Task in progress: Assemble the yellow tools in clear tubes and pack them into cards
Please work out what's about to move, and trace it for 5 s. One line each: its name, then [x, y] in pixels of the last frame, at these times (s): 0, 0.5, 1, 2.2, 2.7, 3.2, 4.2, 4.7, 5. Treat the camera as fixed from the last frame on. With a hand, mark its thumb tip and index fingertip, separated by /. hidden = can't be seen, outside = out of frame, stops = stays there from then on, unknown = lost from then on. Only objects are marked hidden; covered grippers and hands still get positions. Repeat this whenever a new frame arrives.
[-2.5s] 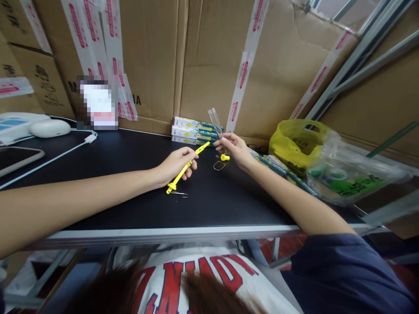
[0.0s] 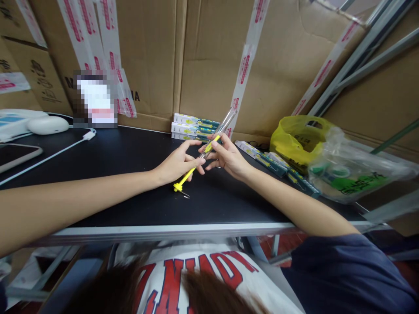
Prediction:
yellow spring scale rod with hook: [198, 163] [198, 166] [196, 164] [221, 136] [223, 135] [225, 132] [235, 137] [227, 145] [222, 145]
clear plastic tube: [219, 133] [216, 133] [217, 137] [242, 118] [243, 118] [237, 121] [236, 137] [228, 145] [222, 145]
left hand: [207, 160]/[202, 146] [207, 164]/[200, 152] [206, 163]/[199, 148] [203, 164]/[199, 165] [203, 158]/[202, 164] [203, 155]/[201, 161] [206, 158]/[201, 164] [201, 158]/[195, 165] [208, 154]/[199, 163]
right hand: [212, 141]/[210, 139] [209, 144]/[206, 139] [205, 150]/[206, 145] [226, 129]/[229, 125] [229, 127]/[231, 123] [222, 136]/[221, 129] [212, 142]/[212, 148] [206, 145]/[208, 153] [206, 145]/[203, 153]

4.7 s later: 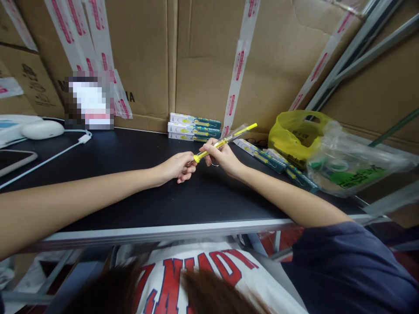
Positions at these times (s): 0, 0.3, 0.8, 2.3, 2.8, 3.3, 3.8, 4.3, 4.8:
yellow spring scale rod with hook: [224, 142] [219, 143] [202, 130] [181, 143] stops
clear plastic tube: [224, 142] [219, 143] [197, 132] [178, 142] stops
left hand: [198, 157]/[193, 164] [204, 152]/[196, 162] [181, 131]/[180, 142] [157, 137]/[153, 145] stops
right hand: [202, 143]/[205, 151] [202, 144]/[200, 151] [225, 142]/[222, 139] [208, 148]/[214, 145] [209, 147]/[215, 143] [207, 149]/[211, 145] [206, 146]/[212, 141] [205, 146]/[210, 143] [227, 156]/[219, 155]

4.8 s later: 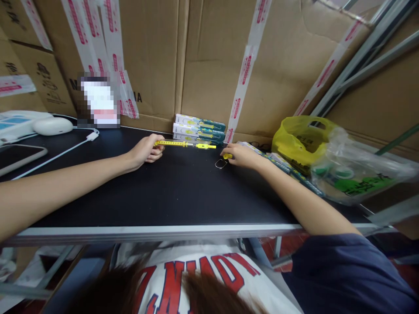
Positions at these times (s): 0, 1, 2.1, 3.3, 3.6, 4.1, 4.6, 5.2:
yellow tube end cap: [226, 156] [217, 143] [214, 147] [212, 151] [212, 151] [214, 146] [213, 148] [214, 150]
right hand: [231, 160]/[222, 158] [216, 146]/[222, 140] [212, 151]/[219, 144] [212, 145]/[216, 148] [212, 143]/[214, 148] [212, 149]/[217, 143] [209, 155]/[217, 146] [213, 154]/[217, 150]

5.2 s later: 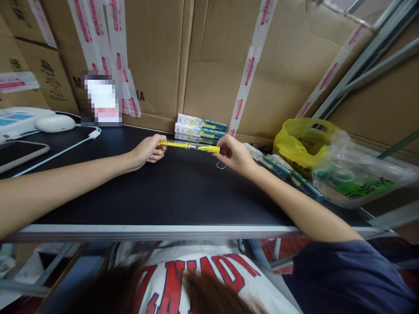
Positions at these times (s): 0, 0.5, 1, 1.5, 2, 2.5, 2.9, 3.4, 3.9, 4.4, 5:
right hand: [215, 155]/[219, 150] [209, 159]/[217, 152] [212, 156]/[216, 147] [212, 156]/[215, 149] [212, 155]/[216, 148] [212, 155]/[216, 148] [212, 154]/[215, 147] [213, 154]/[215, 147] [211, 156]/[214, 150] [210, 158]/[214, 149] [228, 158]/[226, 156]

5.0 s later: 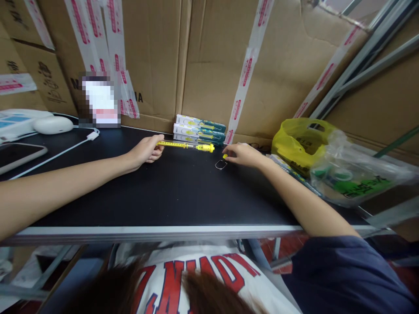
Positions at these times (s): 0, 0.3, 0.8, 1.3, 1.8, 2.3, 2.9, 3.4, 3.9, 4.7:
small yellow adjusting nut: [225, 157] [225, 158] [216, 150] [216, 150] [216, 150] [216, 150] [217, 150] [217, 152] stops
right hand: [227, 158]/[225, 156] [226, 159]/[226, 158] [215, 150]/[218, 147] [214, 150]/[217, 148] [214, 146]/[219, 147] [213, 146]/[218, 151] [214, 150]/[218, 143] [215, 145]/[214, 147] stops

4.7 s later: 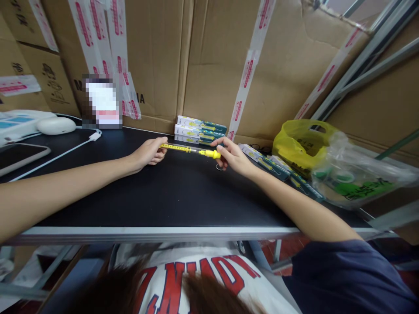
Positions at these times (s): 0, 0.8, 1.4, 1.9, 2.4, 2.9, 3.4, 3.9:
right hand: [217, 146]/[213, 146] [214, 150]/[213, 146] [212, 151]/[212, 146] [210, 153]/[212, 147] stops

